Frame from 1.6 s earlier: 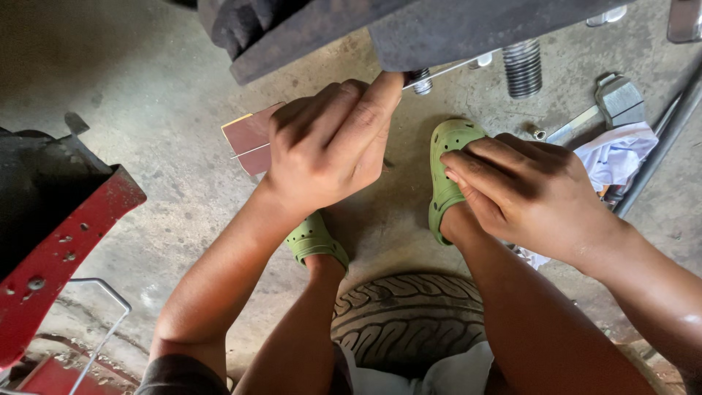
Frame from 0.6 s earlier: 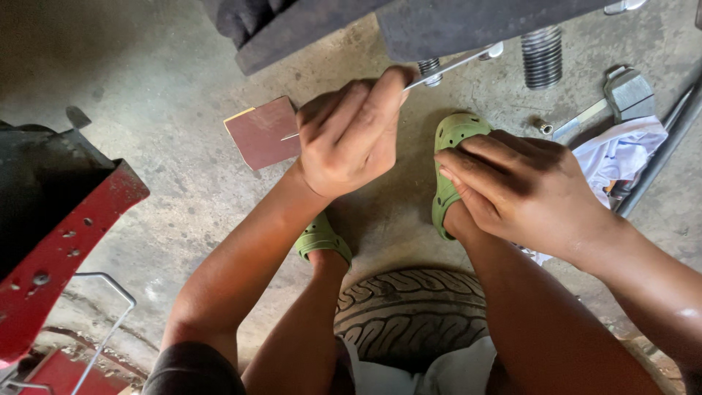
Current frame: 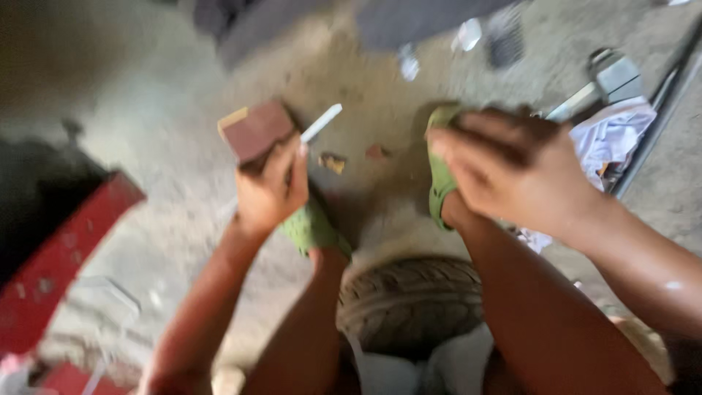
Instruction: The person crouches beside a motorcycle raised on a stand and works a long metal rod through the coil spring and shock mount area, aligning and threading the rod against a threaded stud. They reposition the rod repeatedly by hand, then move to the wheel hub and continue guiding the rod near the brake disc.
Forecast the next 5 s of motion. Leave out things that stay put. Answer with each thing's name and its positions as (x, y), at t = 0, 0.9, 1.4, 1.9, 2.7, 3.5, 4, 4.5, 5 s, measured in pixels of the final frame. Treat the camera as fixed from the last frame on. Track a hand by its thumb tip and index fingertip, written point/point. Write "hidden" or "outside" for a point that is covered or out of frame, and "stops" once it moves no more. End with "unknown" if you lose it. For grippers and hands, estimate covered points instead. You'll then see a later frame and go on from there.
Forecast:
thin metal hacksaw blade: (298, 143) (306, 150) (338, 110) (371, 116) (365, 123) (273, 156) (330, 134) (337, 129) (336, 121)
left hand: (303, 146)/(304, 135) (315, 146)/(311, 136) (357, 101)/(353, 75) (390, 113)/(386, 92) (380, 119)/(378, 97) (282, 149)/(281, 141) (342, 129)/(337, 110) (352, 120)/(351, 102) (333, 108)/(346, 92)
right hand: (438, 147)/(433, 133) (399, 80)/(391, 85) (402, 110)/(386, 93) (436, 116)/(412, 104) (446, 135)/(426, 100) (471, 120)/(443, 79) (476, 128)/(444, 87) (460, 131)/(429, 95) (453, 132)/(425, 92)

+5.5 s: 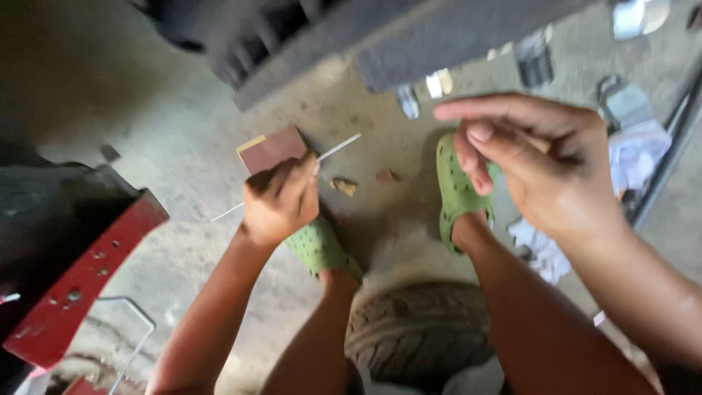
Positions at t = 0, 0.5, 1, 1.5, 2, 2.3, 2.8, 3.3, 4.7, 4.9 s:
thin metal hacksaw blade: (291, 176) (321, 155) (322, 155) (330, 158) (338, 156) (331, 165) (303, 188) (286, 192) (367, 138) (379, 134)
left hand: (317, 159)/(320, 144) (326, 149)/(326, 137) (334, 149)/(331, 131) (341, 151)/(335, 132) (350, 152)/(351, 128) (348, 165)/(348, 139) (330, 186)/(351, 131) (309, 185)/(326, 153) (362, 137)/(380, 112) (365, 127)/(380, 107)
right hand: (476, 124)/(453, 109) (444, 130)/(415, 99) (439, 127)/(412, 101) (453, 126)/(415, 112) (462, 138)/(440, 110) (450, 141)/(428, 120) (451, 136)/(419, 112) (442, 155)/(409, 141) (497, 105)/(491, 77) (486, 101)/(471, 78)

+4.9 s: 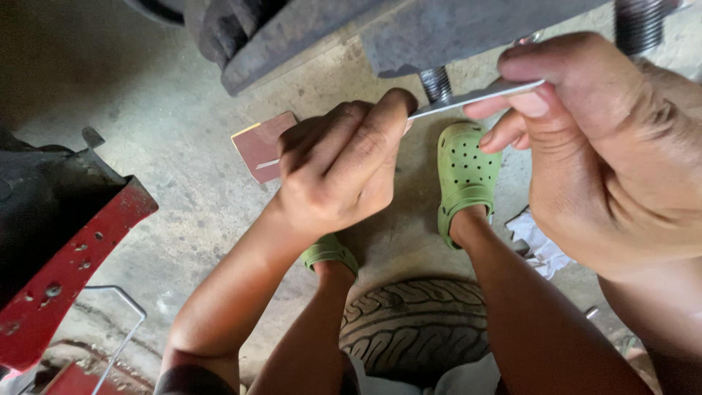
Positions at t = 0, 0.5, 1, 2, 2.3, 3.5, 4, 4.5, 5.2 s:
thin metal hacksaw blade: (397, 123) (289, 170) (366, 139) (405, 123) (343, 148) (401, 125) (415, 118) (415, 120) (322, 170)
left hand: (379, 114)/(400, 92) (300, 164)/(300, 157) (374, 136)/(372, 119) (403, 120)/(404, 100) (350, 146)/(355, 138) (403, 120)/(397, 106) (413, 118)/(414, 100) (410, 120)/(415, 100) (333, 164)/(328, 154)
right hand: (529, 88)/(514, 59) (490, 100)/(495, 76) (474, 132)/(455, 98) (482, 137)/(464, 90) (482, 141)/(464, 108) (482, 144)/(465, 96) (481, 147)/(463, 95) (477, 144)/(460, 97) (485, 137)/(466, 92)

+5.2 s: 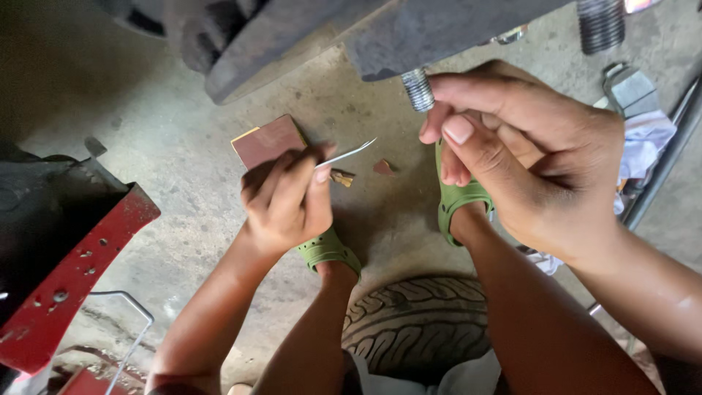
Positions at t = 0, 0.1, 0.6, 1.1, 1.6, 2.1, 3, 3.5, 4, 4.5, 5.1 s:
thin metal hacksaw blade: (310, 169) (324, 156) (379, 124) (389, 114) (394, 111) (386, 120) (274, 184) (325, 165) (370, 135) (374, 127) (289, 166)
left hand: (321, 163)/(316, 153) (332, 147)/(327, 136) (383, 121)/(377, 102) (394, 114)/(388, 95) (396, 109)/(390, 90) (384, 123)/(382, 102) (283, 183)/(280, 175) (331, 158)/(328, 141) (383, 138)/(375, 107) (401, 125)/(399, 86) (302, 153)/(301, 141)
right hand: (459, 131)/(439, 88) (459, 130)/(438, 86) (453, 136)/(436, 89) (452, 134)/(434, 86) (450, 133)/(432, 87) (450, 136)/(431, 91) (434, 132)/(410, 84) (435, 131)/(399, 103) (452, 137)/(434, 103) (468, 136)/(449, 95) (452, 152)/(434, 109)

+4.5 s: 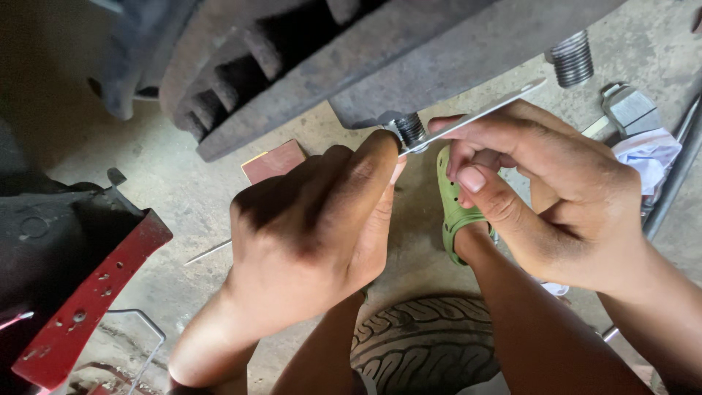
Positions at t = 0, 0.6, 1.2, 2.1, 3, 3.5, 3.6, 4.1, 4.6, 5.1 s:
thin metal hacksaw blade: (371, 169) (296, 196) (367, 162) (350, 169) (369, 156) (377, 153) (353, 167) (290, 225) (376, 153) (369, 161)
left hand: (397, 166)/(392, 132) (309, 183)/(307, 173) (376, 162)/(371, 140) (346, 173)/(349, 158) (368, 158)/(366, 134) (363, 162)/(372, 134) (347, 167)/(354, 145) (302, 215)/(298, 201) (376, 154)/(375, 132) (349, 177)/(358, 159)
right hand: (465, 173)/(445, 133) (452, 185)/(433, 144) (437, 196)/(420, 160) (459, 196)/(439, 162) (498, 164)/(497, 93) (512, 164)/(527, 86) (505, 160)/(516, 81) (480, 167)/(477, 129) (504, 137)/(506, 90) (515, 146)/(509, 106)

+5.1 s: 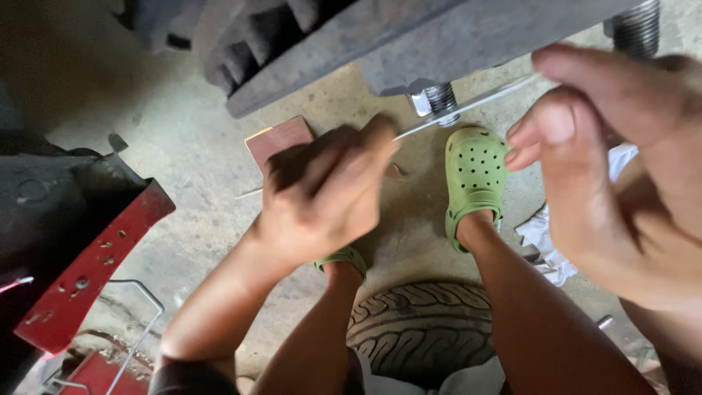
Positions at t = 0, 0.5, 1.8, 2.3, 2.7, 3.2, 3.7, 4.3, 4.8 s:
thin metal hacksaw blade: (388, 140) (311, 187) (301, 186) (292, 219) (289, 202) (308, 166) (345, 140) (356, 139) (354, 134)
left hand: (364, 157)/(378, 137) (319, 182)/(317, 173) (318, 178)/(323, 165) (306, 212)/(302, 207) (300, 186)/(290, 178) (326, 152)/(321, 144) (384, 128)/(392, 108) (389, 132)/(393, 109) (367, 142)/(391, 105)
right hand: (554, 131)/(551, 86) (497, 135)/(495, 92) (453, 163)/(459, 146) (465, 123)/(428, 128) (445, 123)/(428, 141) (468, 106)/(448, 91) (515, 91)/(507, 81) (525, 84)/(515, 83) (536, 118)/(568, 64)

